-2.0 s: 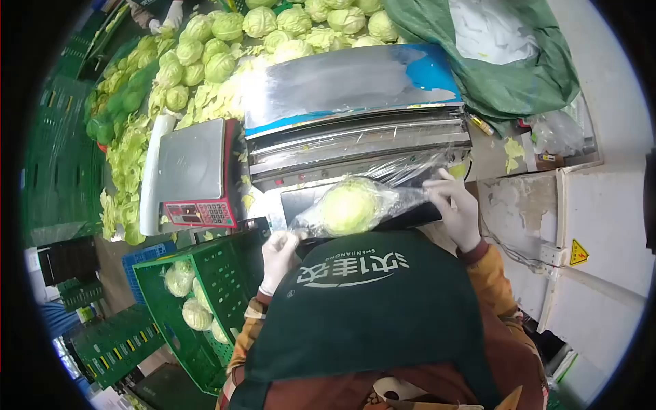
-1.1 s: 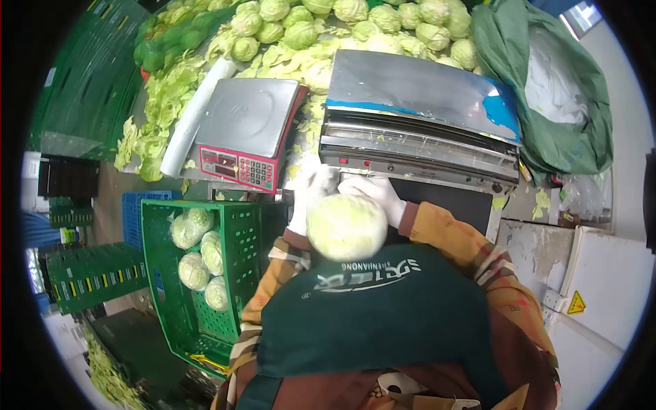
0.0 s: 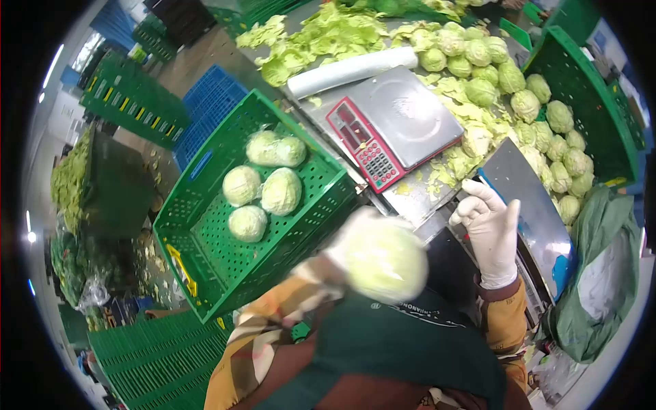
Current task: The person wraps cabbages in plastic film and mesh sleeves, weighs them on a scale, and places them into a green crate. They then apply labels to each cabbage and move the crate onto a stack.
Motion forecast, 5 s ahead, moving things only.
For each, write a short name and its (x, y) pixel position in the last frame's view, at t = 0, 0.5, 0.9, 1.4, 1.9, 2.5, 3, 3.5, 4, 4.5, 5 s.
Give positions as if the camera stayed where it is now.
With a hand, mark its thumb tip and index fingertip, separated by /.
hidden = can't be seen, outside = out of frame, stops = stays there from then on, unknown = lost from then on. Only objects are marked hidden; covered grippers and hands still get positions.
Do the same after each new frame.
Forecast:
film-wrapped cabbage: (385, 262) (230, 257) stops
small green cabbage: (482, 91) (482, 91) (482, 91) (480, 71) (397, 100) stops
small pale green cabbage: (524, 135) (524, 135) (524, 135) (524, 135) (524, 135) (524, 135) (524, 135) (510, 110) (432, 99) (434, 108) (434, 108)
white mesh sleeve: hidden hidden hidden hidden hidden hidden hidden hidden hidden (475, 133) (487, 212)
left hand: (355, 225)/(406, 207) (244, 196)/(240, 188) (484, 94)/(467, 68) (486, 80)/(474, 55) (401, 98)/(385, 78) (361, 66)/(346, 60) (343, 89)/(337, 85) (402, 97)/(380, 73) (408, 92)/(380, 78) (441, 86)/(427, 64) (474, 109)/(479, 91)
right hand: (520, 196)/(465, 182) (516, 211)/(500, 206) (549, 213)/(545, 204) (611, 260)/(610, 259) (613, 269)/(611, 265) unknown

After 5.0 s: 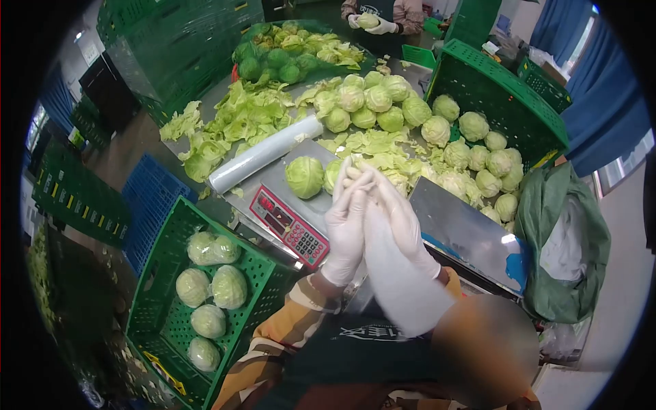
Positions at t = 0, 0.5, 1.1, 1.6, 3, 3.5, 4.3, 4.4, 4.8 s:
white mesh sleeve: (398, 277) (407, 317) (396, 337) (370, 324) (442, 291) (412, 321) (436, 297) (384, 320) (295, 275)
left hand: (361, 191)/(365, 168) (358, 226)/(378, 203) (363, 245)/(377, 222) (369, 244)/(369, 228) (365, 253)/(369, 228) (363, 259)/(373, 247) (353, 250)/(356, 249) (345, 250)/(355, 247) (337, 238)/(332, 239)
right hand: (385, 182)/(365, 166) (374, 240)/(377, 227) (377, 258)/(383, 250) (395, 251)/(396, 246) (371, 273)/(370, 262) (372, 252)/(379, 249) (382, 245)/(380, 239) (396, 227)/(391, 226) (367, 262)/(381, 220)

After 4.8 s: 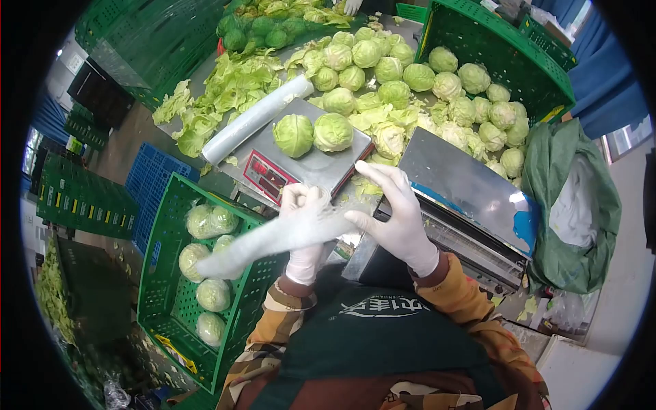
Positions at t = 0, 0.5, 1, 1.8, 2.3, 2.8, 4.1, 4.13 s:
small green cabbage: (293, 135) (293, 135) (293, 135) (293, 135) (293, 135) (293, 135) (339, 221) (348, 240)
small pale green cabbage: (333, 132) (333, 132) (333, 132) (333, 132) (333, 132) (333, 132) (423, 238) (430, 261)
white mesh sleeve: (277, 236) (359, 219) (362, 260) (312, 256) (319, 219) (334, 192) (380, 236) (388, 254)
left hand: (319, 192)/(315, 194) (312, 177)/(316, 152) (356, 167)/(357, 168) (316, 192)/(342, 186) (254, 174)/(281, 165) (286, 192)/(291, 193) (352, 193)/(385, 193) (353, 201)/(389, 206)
right hand: (351, 216)/(363, 168) (351, 194)/(343, 199) (365, 181)/(365, 165) (364, 204)/(356, 211) (364, 231)/(355, 234) (371, 155)/(362, 170) (413, 181)/(397, 187) (434, 203)/(407, 205)

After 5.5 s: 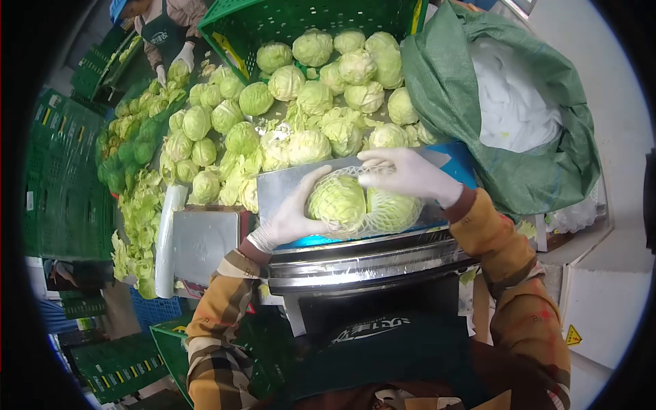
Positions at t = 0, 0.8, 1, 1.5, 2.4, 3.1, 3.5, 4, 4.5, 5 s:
small green cabbage: (337, 204) (340, 214) (338, 209) (332, 216) (343, 220) (343, 220) (343, 212) (356, 300) (357, 329) (354, 321)
small pale green cabbage: (394, 207) (383, 207) (379, 212) (380, 192) (400, 204) (400, 204) (398, 198) (412, 285) (405, 320) (405, 313)
white mesh sleeve: (367, 203) (362, 209) (360, 212) (357, 205) (373, 216) (373, 216) (371, 205) (383, 294) (382, 326) (380, 319)
clear plastic film sheet: hidden hidden hidden hidden (375, 264) (377, 231) (372, 211) (385, 295) (393, 323) (379, 318)
left hand: (335, 229)/(329, 166) (339, 238)/(335, 177) (339, 238)/(320, 170) (326, 249)/(314, 181) (304, 272)/(319, 257) (235, 218)/(251, 193) (342, 248)/(318, 180) (334, 295)/(342, 283) (332, 331)/(339, 329) (295, 313)/(302, 315)
right hand: (366, 179)/(364, 161) (365, 196)/(367, 163) (353, 184)/(355, 171) (392, 230)/(392, 160) (466, 244)/(439, 239) (497, 176)/(489, 150) (414, 231)/(414, 159) (436, 280)/(430, 285) (441, 336)/(443, 326) (456, 287)/(452, 288)

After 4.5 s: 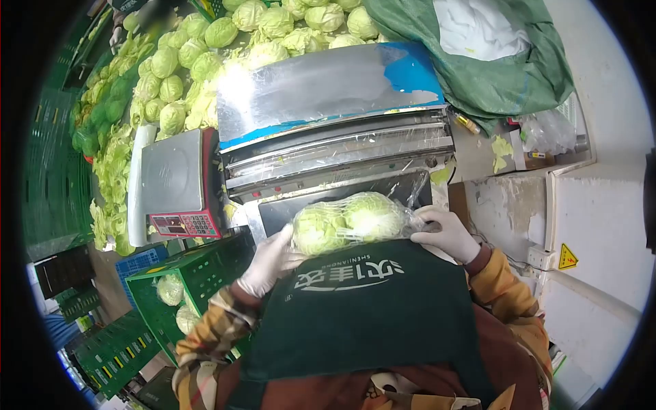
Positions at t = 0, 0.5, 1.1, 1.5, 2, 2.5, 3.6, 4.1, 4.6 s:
small green cabbage: (320, 229) (312, 211) (291, 241) (263, 305) (189, 358) (218, 363) hidden hidden hidden
small pale green cabbage: (372, 216) (369, 200) (341, 225) (311, 285) (163, 346) (202, 349) hidden hidden hidden
white mesh sleeve: (346, 222) (340, 205) (315, 234) (286, 297) (177, 352) (210, 356) hidden hidden hidden
large pale cabbage: hidden hidden hidden hidden hidden hidden (151, 88) (160, 155) (160, 155)
clear plastic film sheet: (359, 219) (341, 204) (316, 233) (298, 288) (175, 354) (208, 356) hidden hidden hidden
left hand: (292, 231)/(301, 234) (249, 208)/(257, 212) (268, 211)/(269, 210) (259, 281)/(279, 260) (177, 365)/(171, 353) (198, 356)/(191, 354) (156, 89)/(136, 70) (156, 136)/(141, 117) (242, 86)/(247, 80)
right hand: (416, 235)/(417, 224) (424, 170)/(420, 171) (335, 193)/(333, 196) (269, 308)/(247, 290) (187, 248)/(188, 245) (197, 236)/(197, 234) (430, 20)/(430, 23) (504, 19)/(513, 23) (481, 31)/(475, 23)

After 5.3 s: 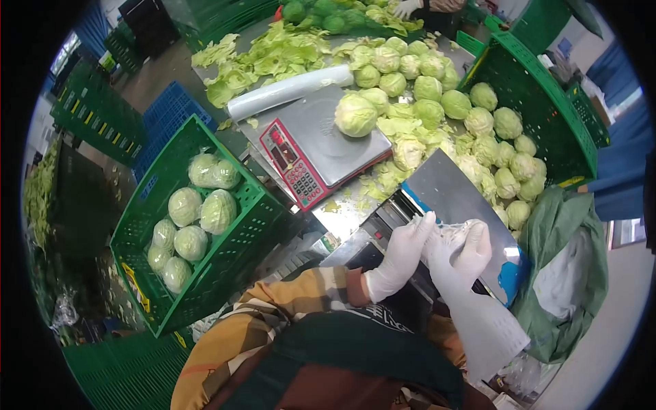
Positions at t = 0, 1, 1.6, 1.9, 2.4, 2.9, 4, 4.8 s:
large pale cabbage: (356, 115) (349, 116) (385, 196) (459, 207) (483, 241) (483, 241) (480, 252) (404, 299)
white mesh sleeve: (477, 302) (351, 140) (387, 206) (455, 206) (478, 231) (479, 233) (477, 248) (405, 299)
clear plastic film sheet: hidden hidden hidden hidden hidden (453, 272) (486, 260) (420, 311)
left hand: (424, 213)/(439, 230) (332, 104)/(344, 107) (381, 178)/(397, 173) (447, 175)/(455, 177) (463, 211)/(458, 204) (410, 223)/(432, 234) (470, 261)/(495, 221) (363, 288)/(365, 286)
right hand: (471, 225)/(460, 228) (371, 100)/(360, 101) (430, 164)/(418, 168) (512, 221)/(496, 204) (510, 272)/(518, 261) (486, 313)/(486, 300) (486, 278)/(511, 246) (443, 344)/(442, 340)

